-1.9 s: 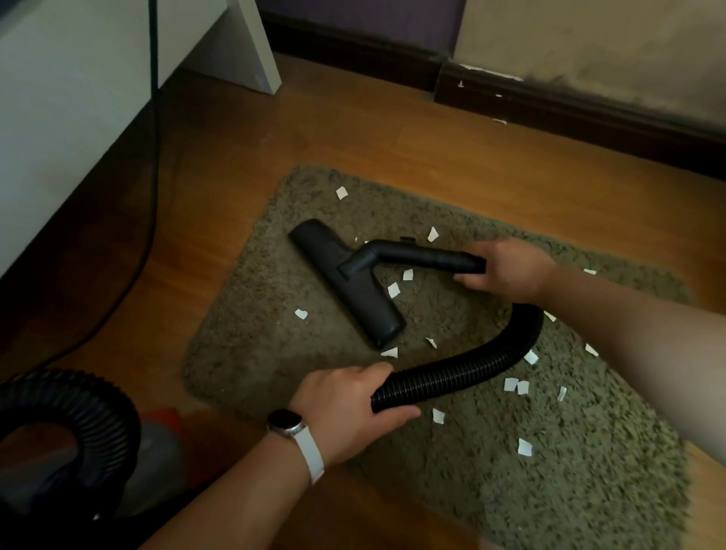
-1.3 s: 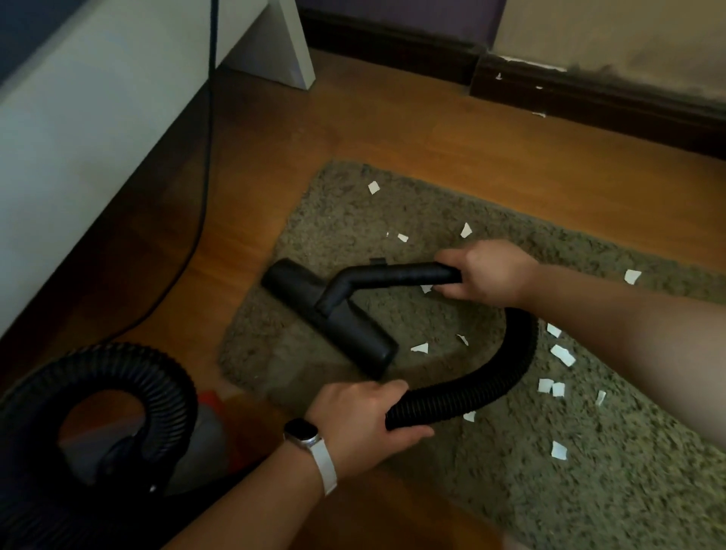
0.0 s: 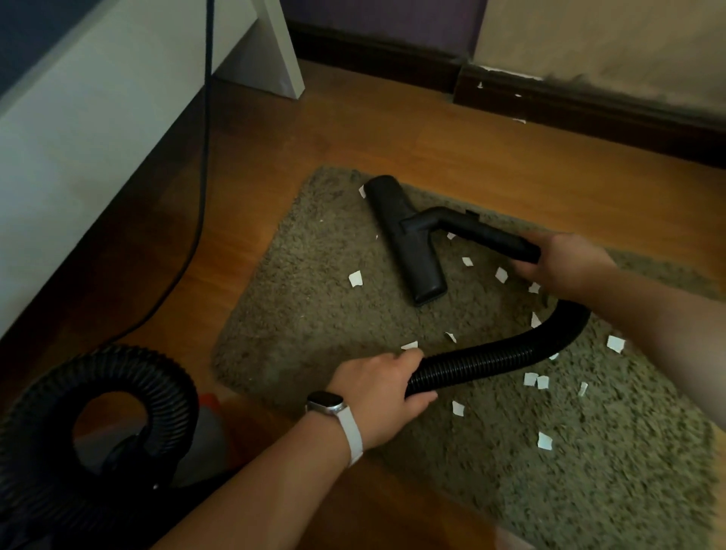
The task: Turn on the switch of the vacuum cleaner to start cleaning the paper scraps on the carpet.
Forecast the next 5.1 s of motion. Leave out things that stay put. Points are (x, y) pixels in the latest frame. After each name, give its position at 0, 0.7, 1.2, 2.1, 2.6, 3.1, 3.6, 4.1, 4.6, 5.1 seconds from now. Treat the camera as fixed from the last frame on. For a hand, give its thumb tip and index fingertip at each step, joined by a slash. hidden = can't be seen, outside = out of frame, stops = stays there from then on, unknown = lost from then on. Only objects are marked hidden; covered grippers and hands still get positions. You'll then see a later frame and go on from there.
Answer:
black vacuum hose with floor nozzle: (470, 228) (404, 189) (453, 207) (434, 191) (463, 216) (496, 242) (440, 253) (416, 253) (410, 251) (458, 224)
left hand: (436, 384)/(425, 352) (394, 375)/(381, 335) (402, 378)/(391, 338) (395, 366)/(385, 331) (399, 381)/(393, 342) (419, 395)/(414, 350) (413, 412)/(409, 365) (403, 411)/(398, 364) (404, 417)/(401, 370) (409, 394)/(394, 359)
right hand: (512, 258)/(515, 244) (445, 218)/(453, 212) (485, 245)/(496, 240) (465, 221)/(481, 214) (491, 252)/(503, 245) (525, 281)/(534, 276) (482, 286)/(489, 275) (462, 274)/(467, 257) (457, 273)/(463, 256) (493, 259)/(503, 251)

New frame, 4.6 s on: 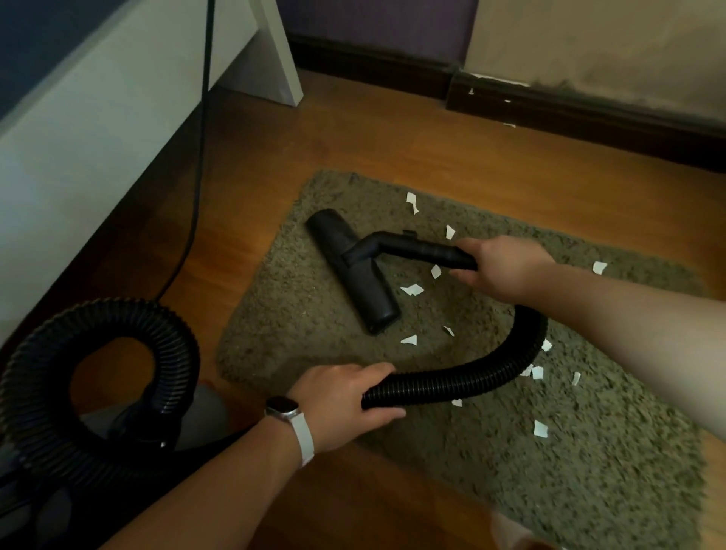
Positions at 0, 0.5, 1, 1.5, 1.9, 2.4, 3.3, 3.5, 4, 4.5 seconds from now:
black vacuum hose with floor nozzle: (408, 246) (453, 220) (481, 199) (447, 208) (453, 209) (428, 225) (452, 236) (419, 240) (460, 226) (554, 242)
left hand: (405, 403)/(401, 359) (409, 381)/(394, 349) (425, 351)/(406, 327) (417, 361)/(399, 334) (418, 365)/(402, 338) (418, 376)/(404, 346) (418, 391)/(406, 358) (409, 394)/(398, 356) (415, 388)/(403, 353) (485, 390)/(470, 355)
right hand: (453, 268)/(459, 252) (488, 254)/(496, 247) (504, 236)/(516, 236) (472, 240)/(480, 235) (480, 244)/(488, 239) (460, 250)/(468, 240) (484, 266)/(494, 264) (455, 265)/(465, 258) (489, 260)/(499, 260) (581, 288)/(589, 284)

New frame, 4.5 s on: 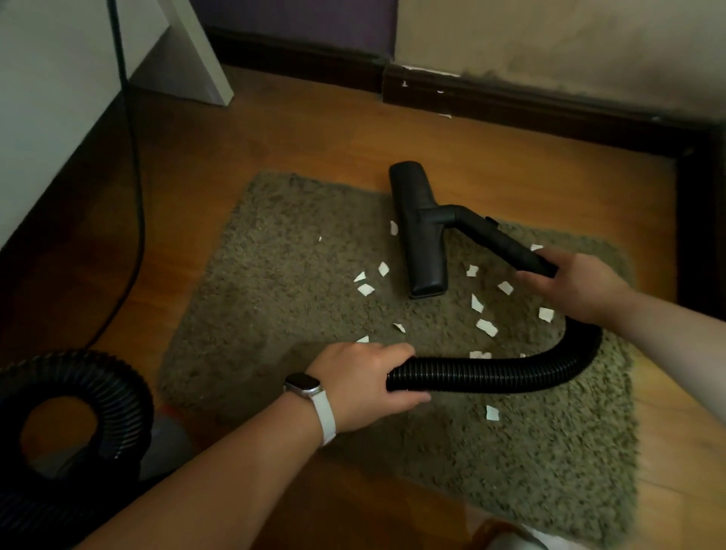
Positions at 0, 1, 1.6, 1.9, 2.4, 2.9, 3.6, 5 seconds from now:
black vacuum hose with floor nozzle: (485, 232) (449, 241) (414, 272) (448, 260) (432, 258) (444, 264) (417, 256) (424, 246)
left hand: (429, 388)/(415, 353) (419, 395)/(401, 367) (411, 415)/(391, 384) (425, 407)/(402, 378) (418, 415)/(400, 380) (429, 412)/(410, 377) (407, 418)/(389, 386) (410, 406)/(389, 377)
right hand: (517, 274)/(524, 269) (484, 277)/(489, 269) (460, 294)/(461, 277) (496, 283)/(491, 261) (480, 287)/(478, 269) (494, 286)/(487, 259) (465, 279)/(463, 259) (462, 275)/(467, 266)

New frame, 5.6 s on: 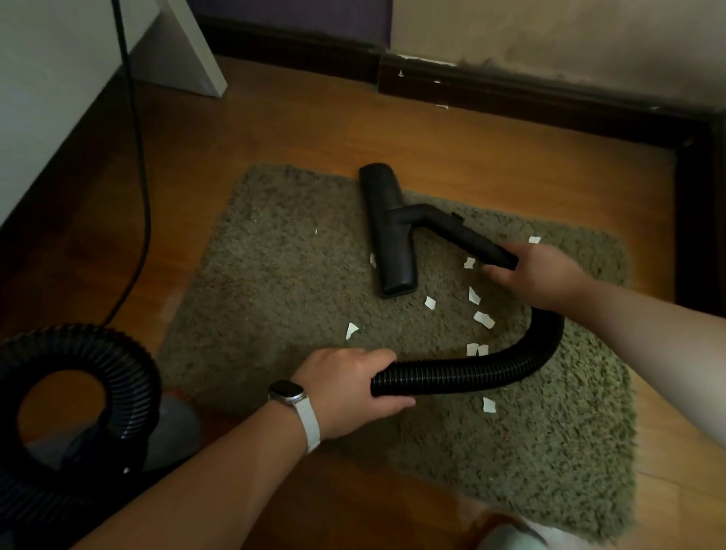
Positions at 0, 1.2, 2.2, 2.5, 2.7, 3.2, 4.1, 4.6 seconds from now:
black vacuum hose with floor nozzle: (453, 229) (419, 290) (420, 280) (433, 275) (470, 249) (572, 286) (614, 287) (550, 293)
left hand: (414, 394)/(395, 365) (419, 437)/(406, 399) (396, 439)/(367, 409) (385, 419)/(347, 394) (397, 414)/(362, 383) (439, 407)/(401, 381) (469, 389)/(434, 360) (471, 402)/(439, 369)
right hand: (486, 265)/(494, 261) (471, 312)/(467, 290) (471, 305)/(465, 274) (480, 303)/(475, 280) (510, 295)/(513, 281) (587, 347)/(594, 339) (619, 348)/(627, 342) (583, 348)/(587, 329)

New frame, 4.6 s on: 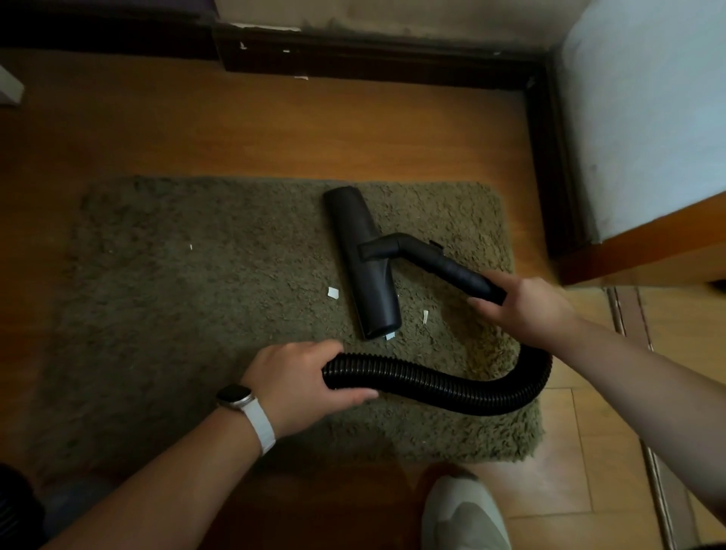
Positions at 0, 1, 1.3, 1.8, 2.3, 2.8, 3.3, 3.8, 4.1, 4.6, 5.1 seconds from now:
black vacuum hose with floor nozzle: (432, 259) (422, 267) (387, 284) (449, 299) (446, 296) (479, 315) (493, 325) (533, 340) (525, 339) (442, 326) (546, 319)
left hand: (373, 392)/(346, 362) (358, 422)/(329, 390) (351, 440)/(320, 404) (374, 457)/(342, 416) (367, 472)/(333, 432) (380, 478)/(347, 433) (381, 476)/(345, 432) (392, 474)/(354, 433) (394, 478)/(361, 433) (389, 479)/(361, 429) (405, 469)/(367, 421)
right hand: (473, 300)/(475, 280) (457, 308)/(462, 290) (434, 318)/(436, 300) (489, 341)/(499, 330) (487, 335)/(497, 328) (513, 361)/(522, 355) (523, 379)/(534, 375) (554, 396)/(566, 396) (548, 394)/(558, 394) (482, 369)/(491, 354) (555, 370)/(566, 367)

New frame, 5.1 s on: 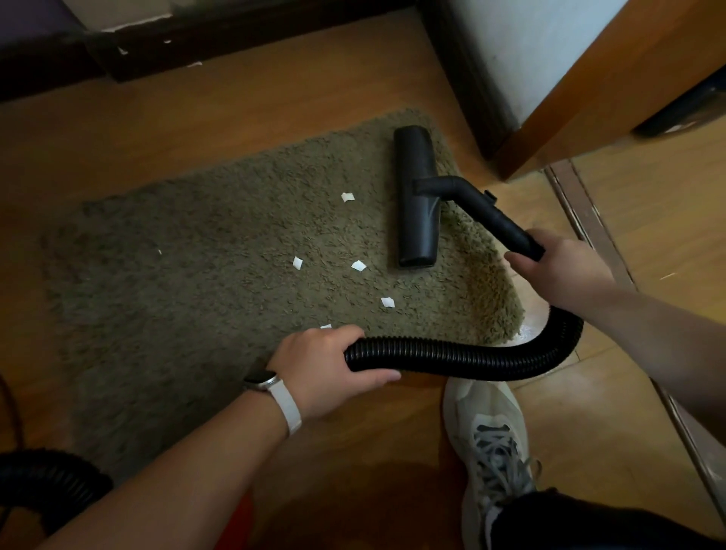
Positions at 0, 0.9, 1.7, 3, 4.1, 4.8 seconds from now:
black vacuum hose with floor nozzle: (482, 210) (395, 229) (442, 230) (364, 286) (388, 290) (376, 243)
left hand: (397, 372)/(360, 350) (376, 377)/(344, 356) (389, 384)/(355, 362) (386, 415)/(356, 385) (390, 439)/(362, 404) (372, 416)/(344, 388)
right hand: (509, 254)/(519, 248) (443, 255)/(448, 247) (483, 266)/(487, 257) (420, 296)/(414, 272) (448, 307)/(442, 286) (430, 266)/(435, 256)

